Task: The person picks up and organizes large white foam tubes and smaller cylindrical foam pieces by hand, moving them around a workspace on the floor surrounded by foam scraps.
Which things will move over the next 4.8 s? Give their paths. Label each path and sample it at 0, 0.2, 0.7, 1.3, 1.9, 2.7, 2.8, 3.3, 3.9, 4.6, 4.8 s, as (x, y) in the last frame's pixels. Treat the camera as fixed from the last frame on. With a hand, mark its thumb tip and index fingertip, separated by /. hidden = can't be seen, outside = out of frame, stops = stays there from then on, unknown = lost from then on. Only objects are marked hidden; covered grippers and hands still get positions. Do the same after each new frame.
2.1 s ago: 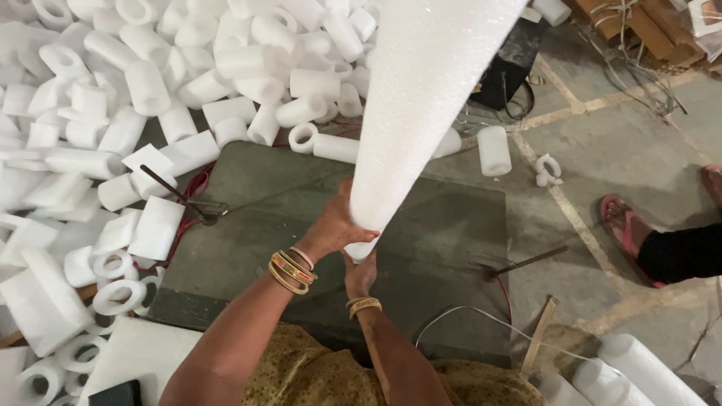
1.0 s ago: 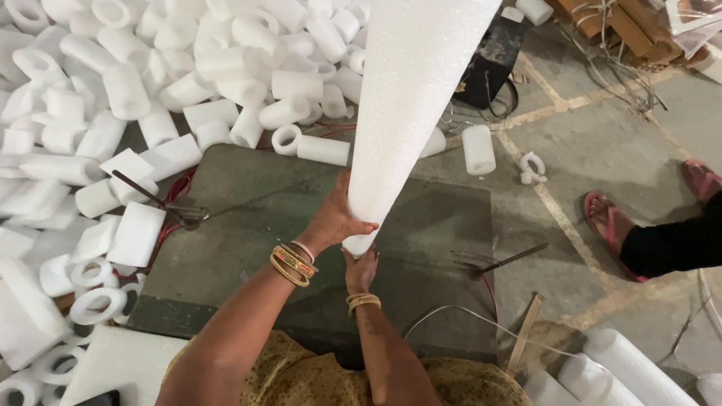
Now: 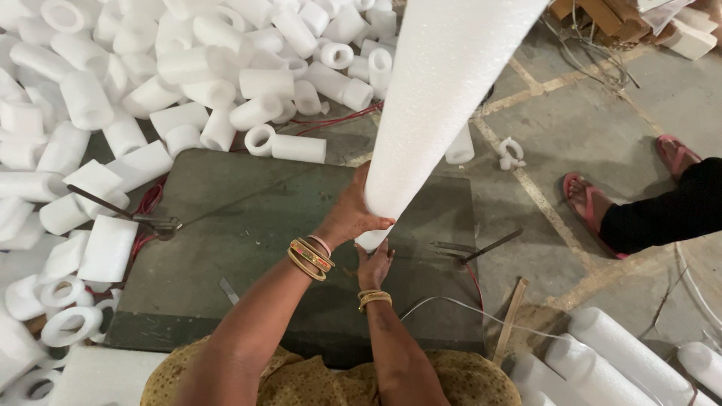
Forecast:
long white foam tube: (434, 99) (438, 98) (414, 101) (387, 100) (306, 93) outside outside (98, 186) (329, 221) (399, 231) (407, 225)
short white foam cylinder: hidden hidden hidden hidden hidden (318, 308) (235, 42) hidden hidden hidden hidden
left hand: (397, 226)/(380, 159) (398, 228)/(380, 160) (385, 224)/(365, 156) (369, 220)/(349, 155) (339, 206)/(313, 155) (89, 290)/(107, 260) (100, 292)/(115, 265) (254, 305)/(248, 263) (311, 246)/(276, 133) (401, 230)/(455, 179) (421, 213)/(473, 166)
right hand: (358, 245)/(384, 238) (361, 248)/(385, 238) (350, 255)/(377, 238) (332, 261)/(362, 237) (318, 286)/(329, 257) (310, 226)/(295, 174) (308, 159)/(270, 111) (279, 326)/(281, 253) (321, 298)/(358, 264) (343, 273)/(379, 261) (346, 266)/(379, 254)

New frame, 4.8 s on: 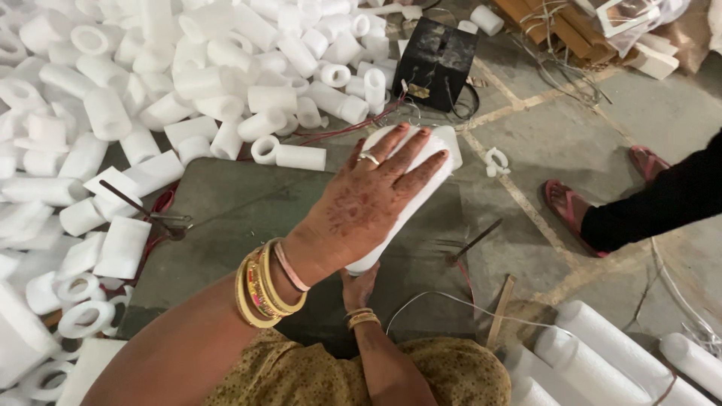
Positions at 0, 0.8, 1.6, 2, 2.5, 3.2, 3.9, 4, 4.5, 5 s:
long white foam tube: (395, 217) (393, 193) (372, 182) (364, 175) (352, 167) (357, 162) (375, 161) (377, 161) (387, 163) (391, 164)
left hand: (404, 193)/(444, 149) (401, 157)/(437, 110) (370, 160)/(401, 93) (363, 156)/(391, 86) (344, 146)/(372, 78) (351, 141)/(376, 75) (367, 137)/(398, 73) (371, 135)/(402, 71) (382, 139)/(416, 78) (387, 137)/(422, 78)
right hand: (339, 264)/(371, 253) (332, 250)/(369, 242) (315, 247)/(353, 236) (310, 244)/(345, 231) (301, 241)/(335, 228) (304, 238)/(341, 223) (314, 236)/(352, 224) (315, 236)/(353, 224) (325, 237)/(363, 226) (329, 235)/(368, 226)

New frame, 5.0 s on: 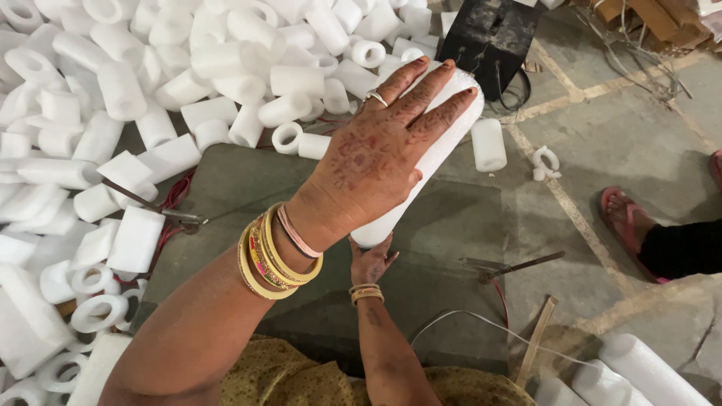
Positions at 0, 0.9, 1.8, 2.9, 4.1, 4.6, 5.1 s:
long white foam tube: (422, 174) (361, 180) (82, 342) (83, 306) (414, 254) (420, 233) (407, 224)
left hand: (417, 160)/(471, 91) (383, 142)/(376, 72) outside outside (414, 293)/(458, 239) (420, 260)/(468, 203) (405, 245)/(449, 187)
right hand: (349, 237)/(392, 230) (347, 289)/(365, 263) (330, 360)/(316, 300) (295, 98)/outside (372, 274)/(408, 260) (373, 259)/(407, 247) (364, 252)/(396, 241)

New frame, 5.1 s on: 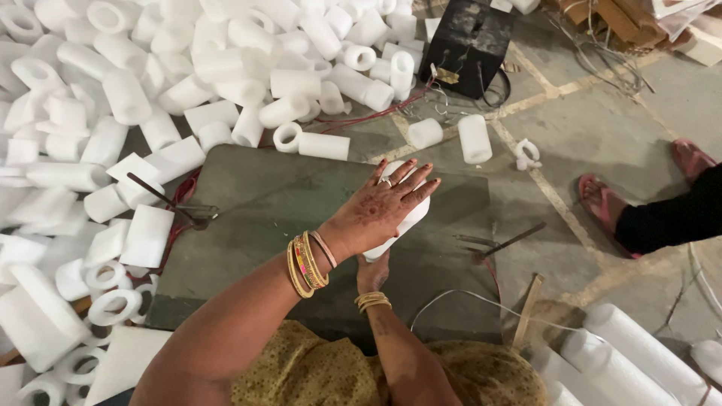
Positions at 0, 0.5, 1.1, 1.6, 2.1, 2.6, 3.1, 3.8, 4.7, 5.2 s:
long white foam tube: (397, 220) (380, 211) (367, 201) (368, 203) (380, 199) (397, 197) (407, 198) (412, 198) (391, 176) (279, 247)
left hand: (399, 235)/(435, 181) (378, 223)/(411, 167) (367, 212)/(397, 153) (369, 215)/(399, 155) (387, 214)/(418, 154) (405, 213)/(437, 153) (418, 211)/(452, 156) (423, 213)/(459, 157) (393, 184)/(413, 132) (219, 283)/(187, 235)
right hand: (357, 250)/(386, 239) (344, 246)/(374, 232) (331, 239)/(358, 225) (332, 243)/(359, 230) (341, 240)/(371, 225) (354, 238)/(383, 225) (363, 238)/(390, 227) (362, 253)/(387, 242) (359, 279)/(366, 262) (368, 263)/(373, 216)

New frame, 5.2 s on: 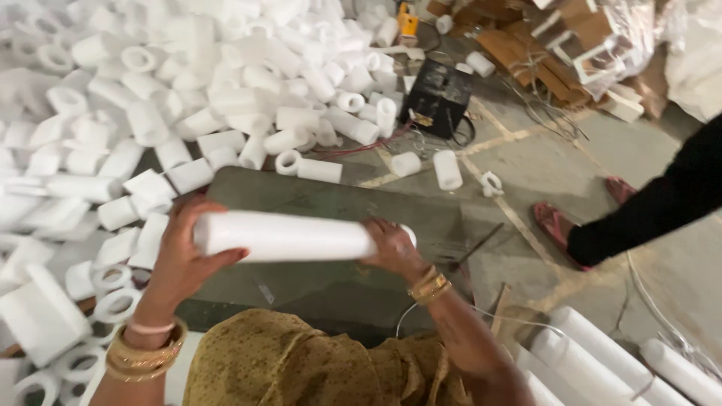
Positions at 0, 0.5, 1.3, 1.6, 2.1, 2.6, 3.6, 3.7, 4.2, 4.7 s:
long white foam tube: (288, 237) (203, 293) (339, 274) (353, 272) (367, 260) (368, 245) (340, 235) (339, 234) (337, 232) (353, 227)
short white foam cylinder: (400, 238) (298, 123) hidden hidden hidden hidden hidden hidden hidden hidden
left hand: (242, 256)/(221, 213) (147, 312)/(135, 293) (345, 292)/(350, 249) (356, 292)/(366, 247) (365, 267)/(382, 232) (371, 250)/(387, 217) (344, 244)/(356, 201) (344, 240)/(355, 198) (342, 239)/(354, 199) (359, 233)/(370, 195)
right hand: (359, 261)/(364, 219) (320, 168)/(328, 104) (332, 308)/(349, 263) (332, 288)/(353, 259) (342, 280)/(366, 257) (346, 270)/(367, 254) (324, 269)/(344, 250) (322, 268)/(341, 249) (324, 262)/(342, 248) (337, 259)/(356, 245)

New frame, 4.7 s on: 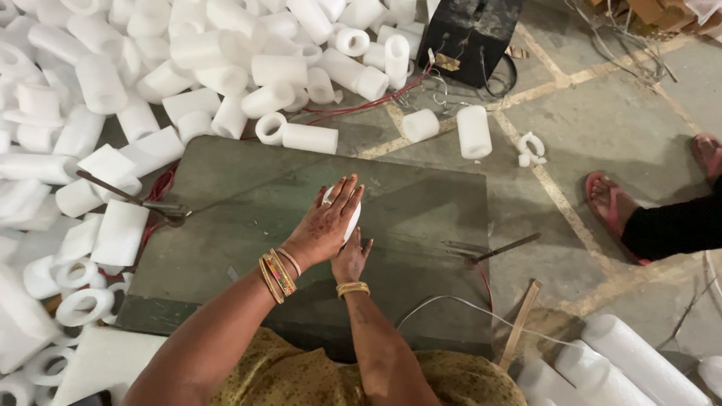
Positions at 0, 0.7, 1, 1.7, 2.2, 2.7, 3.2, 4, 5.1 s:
long white foam tube: (346, 214) (371, 212) (382, 210) (397, 208) (401, 208) (380, 202) (285, 158) (184, 293) (340, 271)
left hand: (345, 232)/(358, 186) (373, 225)/(389, 184) (385, 225)/(402, 184) (402, 226)/(419, 182) (406, 230)/(422, 183) (382, 224)/(400, 175) (279, 183)/(238, 131) (157, 312)/(151, 275) (334, 311)/(327, 264)
right hand: (334, 243)/(356, 227) (357, 238)/(375, 223) (366, 237)/(382, 224) (376, 241)/(394, 226) (377, 248)/(399, 232) (350, 250)/(378, 232) (301, 257)/(314, 233) (291, 143)/(308, 63) (326, 287)/(356, 256)

